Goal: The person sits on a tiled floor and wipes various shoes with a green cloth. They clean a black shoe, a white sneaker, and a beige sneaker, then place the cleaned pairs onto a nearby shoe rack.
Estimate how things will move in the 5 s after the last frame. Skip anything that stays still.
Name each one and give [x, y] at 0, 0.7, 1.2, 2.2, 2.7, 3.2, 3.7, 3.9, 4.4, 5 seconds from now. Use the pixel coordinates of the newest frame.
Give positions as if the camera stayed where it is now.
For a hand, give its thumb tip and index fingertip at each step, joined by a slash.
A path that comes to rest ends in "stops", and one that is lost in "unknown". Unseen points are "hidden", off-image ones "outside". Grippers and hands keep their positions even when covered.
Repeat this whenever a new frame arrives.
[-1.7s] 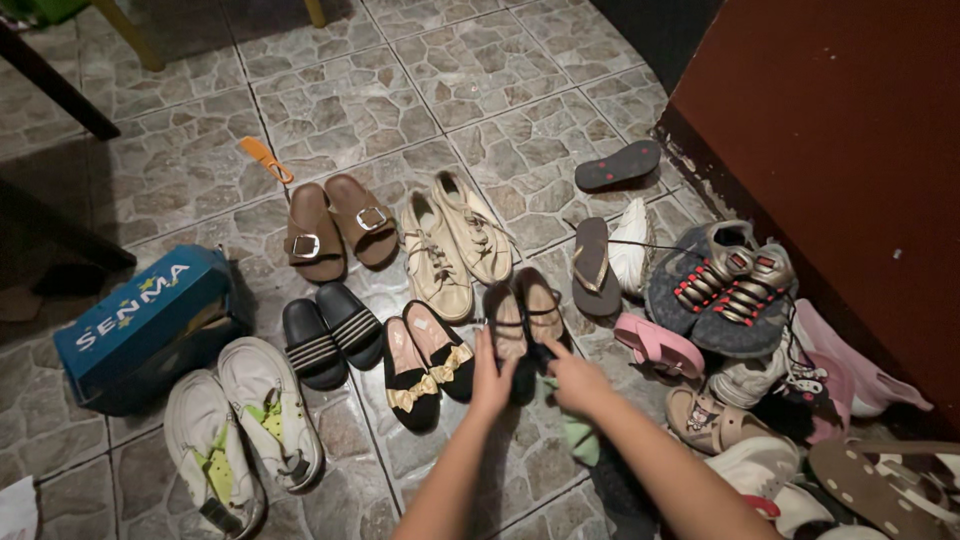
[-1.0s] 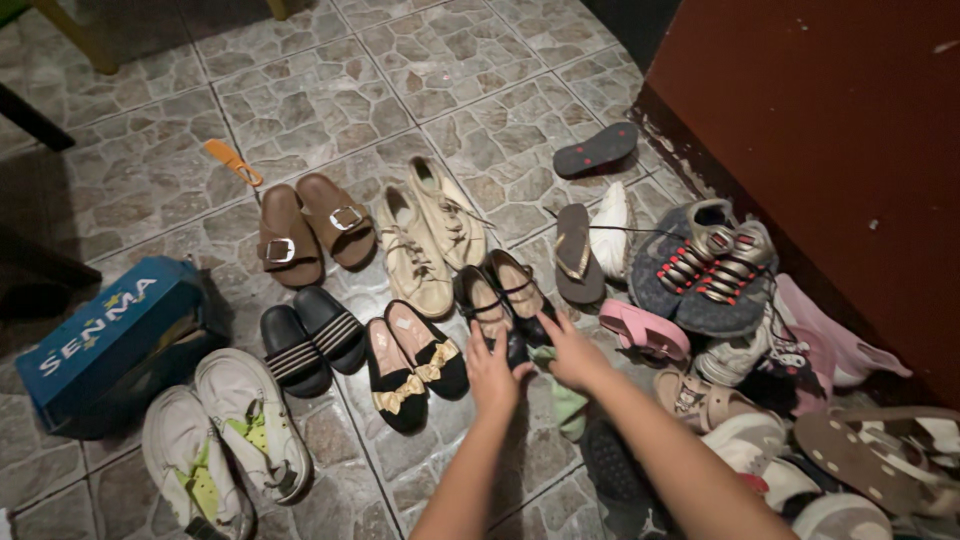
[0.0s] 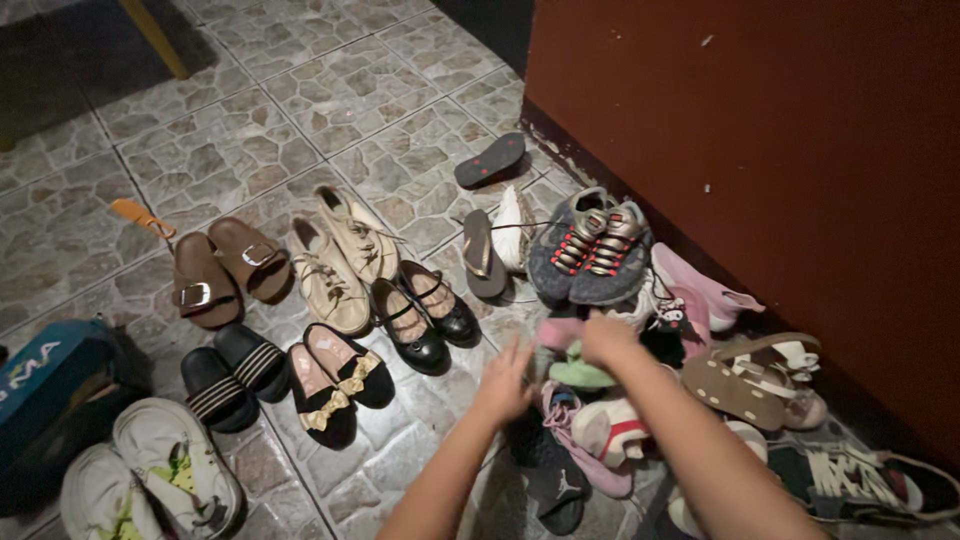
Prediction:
pink slipper: [561, 332] [575, 326] [560, 331] [528, 341] stops
white sneaker: [636, 307] [636, 307] [630, 297] [614, 271] [439, 325] [442, 336] stops
white sneaker: [509, 228] [509, 228] [509, 228] [509, 228] [509, 228] [509, 228] [519, 217] [515, 215] [436, 249] [466, 253]
left hand: [533, 388]/[530, 340] [533, 354]/[529, 332] [585, 311]/[573, 279] [549, 330]/[543, 310] [432, 341]/[422, 329] [428, 350]/[433, 339] stops
right hand: [589, 347]/[592, 336] [580, 347]/[579, 327] [620, 302]/[641, 271] [616, 264]/[636, 262] [507, 308]/[502, 279] [512, 283]/[502, 243] [511, 241]/[528, 204] [508, 234]/[527, 208] [447, 277]/[455, 243] [486, 279]/[496, 250]

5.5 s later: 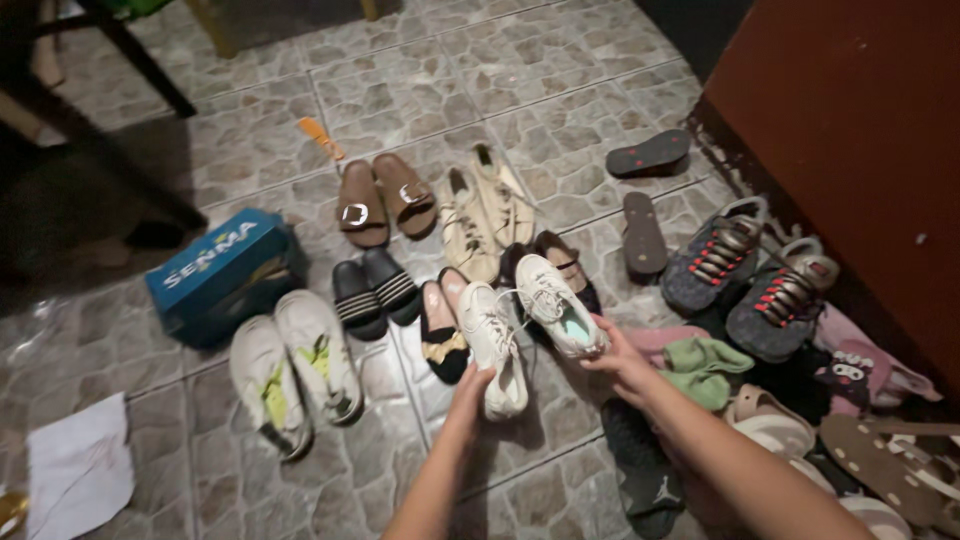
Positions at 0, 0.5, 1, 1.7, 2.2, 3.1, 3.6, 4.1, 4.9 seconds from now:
green cloth: [702, 369] [702, 369] [684, 380] [517, 281] [534, 282] [515, 261] [522, 268] [511, 317] [516, 293]
white sneaker: [494, 348] [484, 374] [502, 362] [507, 343] [503, 343] [492, 356] [495, 360] [482, 359] [490, 356]
white sneaker: [558, 306] [533, 377] stops
left hand: [490, 370]/[497, 351] [486, 396]/[488, 382] [495, 383]/[490, 367] [503, 335]/[485, 313] [505, 357]/[479, 327] [466, 363]/[487, 346] [468, 377]/[489, 357] [457, 376]/[479, 361] [466, 371]/[489, 355]
right hand: [586, 366]/[587, 318] [618, 357]/[614, 338] [663, 364]/[676, 344] [493, 338]/[488, 296] [534, 308]/[506, 288] [533, 309]/[502, 288] [550, 284]/[520, 265] [540, 307]/[518, 292] [539, 311]/[508, 291]

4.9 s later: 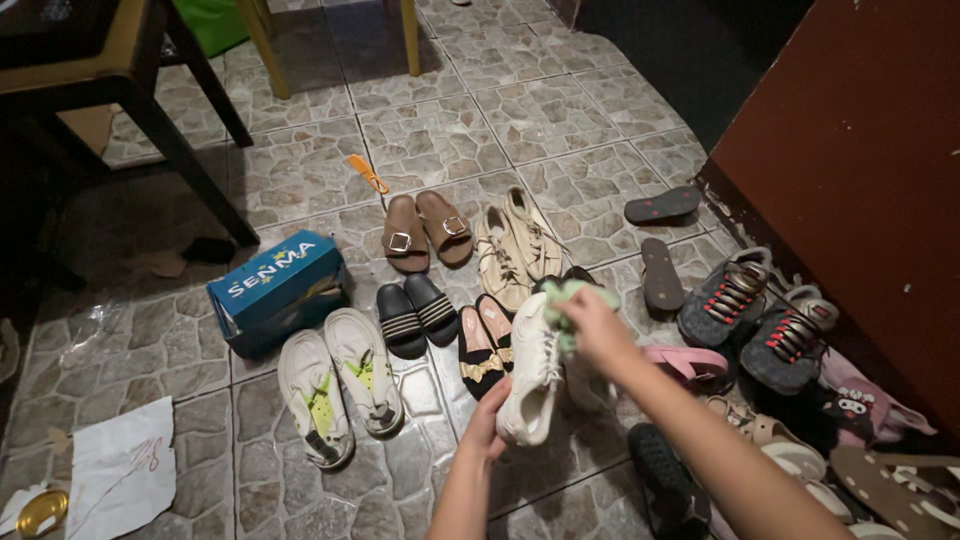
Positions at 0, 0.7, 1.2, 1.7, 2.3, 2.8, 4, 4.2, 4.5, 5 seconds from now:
green cloth: [573, 305] [554, 308] [548, 357] [548, 393] [531, 333] [531, 352] [548, 324] [552, 320] [534, 334] [550, 319]
white sneaker: [533, 369] [522, 364] [492, 340] [484, 351] [477, 346] [495, 343] [489, 332] [491, 331] [492, 331] [502, 328]
left hand: [510, 380]/[530, 368] [496, 380]/[525, 373] [472, 364]/[500, 350] [465, 356]/[487, 341] [477, 352]/[502, 336] [475, 352]/[477, 339] [461, 327]/[478, 316] [461, 326]/[482, 316] [459, 327]/[480, 316] [458, 335]/[486, 318]
right hand: [583, 328]/[556, 308] [568, 318]/[547, 289] [558, 347]/[544, 329] [550, 363]/[541, 350] [540, 386]/[512, 367] [540, 364]/[528, 339] [548, 372]/[512, 349] [555, 364]/[516, 341] [539, 364]/[520, 336] [557, 348]/[536, 315]

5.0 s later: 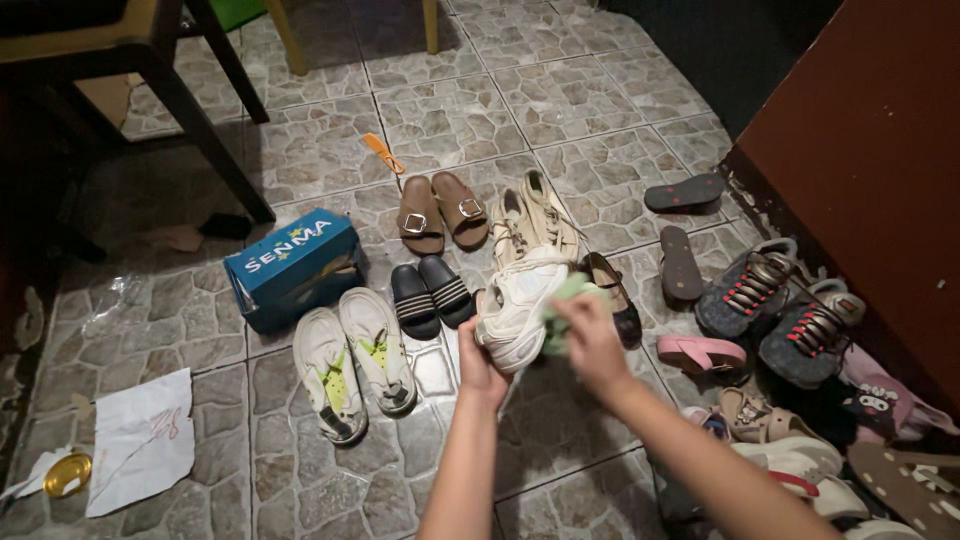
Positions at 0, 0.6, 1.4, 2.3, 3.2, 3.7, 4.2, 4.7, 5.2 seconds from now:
green cloth: [570, 305] [558, 409] stops
white sneaker: [519, 312] [531, 323] [524, 363] [529, 374] [531, 371] [530, 366] [531, 365] [529, 370] [525, 371]
left hand: [475, 317]/[503, 301] [511, 359]/[515, 310] [507, 315]/[512, 300] [552, 324]/[554, 322] [543, 340]/[542, 337] [540, 336]/[545, 318] [543, 346]/[542, 339] [541, 338]/[539, 334] [528, 353]/[544, 326]
right hand: [575, 333]/[556, 300] [554, 323]/[545, 298] [537, 349]/[532, 354] [582, 314]/[570, 315] [557, 342]/[554, 333] [551, 332]/[556, 327] [555, 332]/[551, 327] [552, 340]/[548, 328] [544, 355]/[542, 348]

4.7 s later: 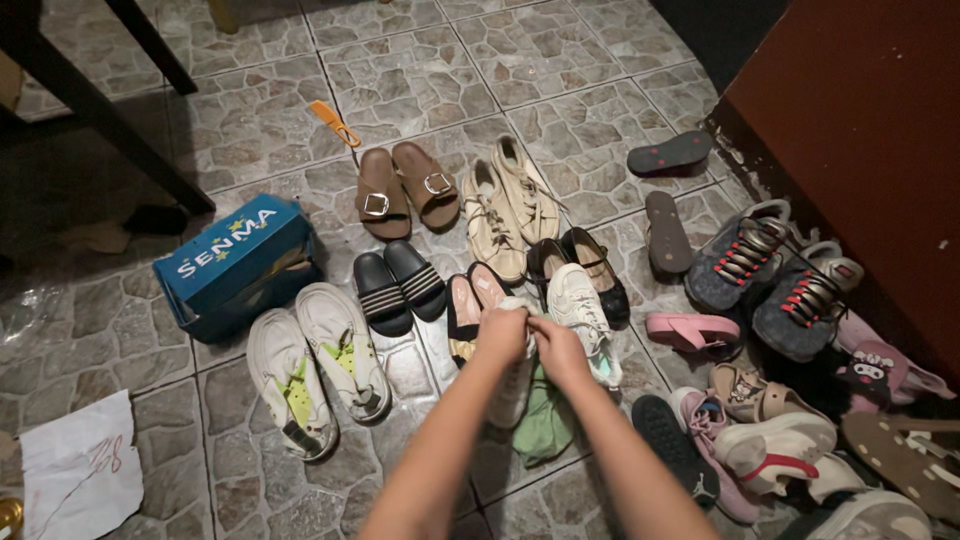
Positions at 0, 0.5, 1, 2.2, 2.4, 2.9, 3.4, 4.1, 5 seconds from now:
white sneaker: [513, 368] [511, 373] [516, 362] [513, 432] [467, 454] [437, 433] stops
white sneaker: [582, 321] [582, 321] [581, 319] [562, 321] [532, 329] [536, 343] [558, 373] [554, 359] [523, 384]
left hand: [524, 328]/[522, 323] [510, 348]/[525, 319] [547, 338]/[551, 316] [506, 361]/[506, 328] [472, 345]/[466, 322] [506, 339]/[514, 312] [528, 346]/[532, 341] [522, 329]/[524, 321] [531, 337]/[527, 327]
right hand: [536, 332]/[530, 319] [528, 346]/[525, 338] [608, 330]/[607, 305] [584, 327]/[590, 318] [550, 335]/[554, 328] [526, 353]/[532, 350] [516, 365]/[516, 361] [556, 348]/[565, 326] [531, 347]/[532, 331]

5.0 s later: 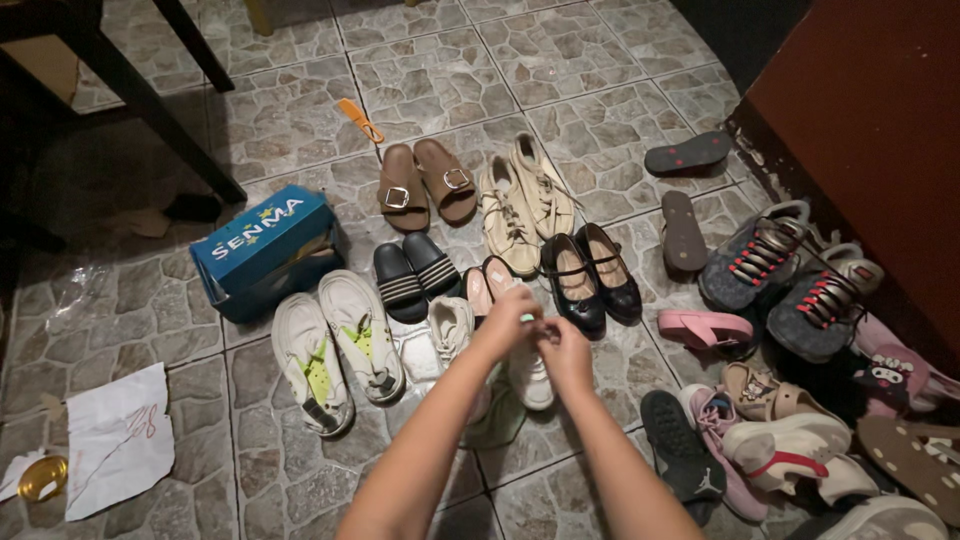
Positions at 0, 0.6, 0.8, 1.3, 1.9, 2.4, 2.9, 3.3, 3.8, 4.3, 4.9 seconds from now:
white sneaker: [453, 342] [453, 342] [453, 342] [453, 342] [453, 342] [453, 342] [453, 342] [453, 342] [453, 342] [453, 342] [437, 375]
white sneaker: [530, 360] [529, 350] [528, 348] [528, 349] [533, 352] [533, 356] [530, 352] [531, 353] [530, 352] [530, 346] [517, 332]
left hand: [539, 327]/[536, 317] [503, 313]/[494, 310] [495, 325]/[486, 324] [512, 318]/[502, 320] [520, 305]/[513, 291] [535, 338]/[526, 322] [520, 325]/[524, 318] [528, 320]/[528, 325] [504, 323]/[503, 318] [437, 323]/[403, 316] [461, 350]/[440, 351]
right hand: [540, 337]/[541, 321] [567, 325]/[570, 325] [583, 327]/[587, 330] [572, 313]/[562, 315] [539, 316]/[533, 319] [538, 317]/[537, 314] [538, 327]/[543, 325] [531, 335]/[540, 323] [556, 333]/[562, 331] [528, 368]/[555, 344] [524, 357]/[531, 348]

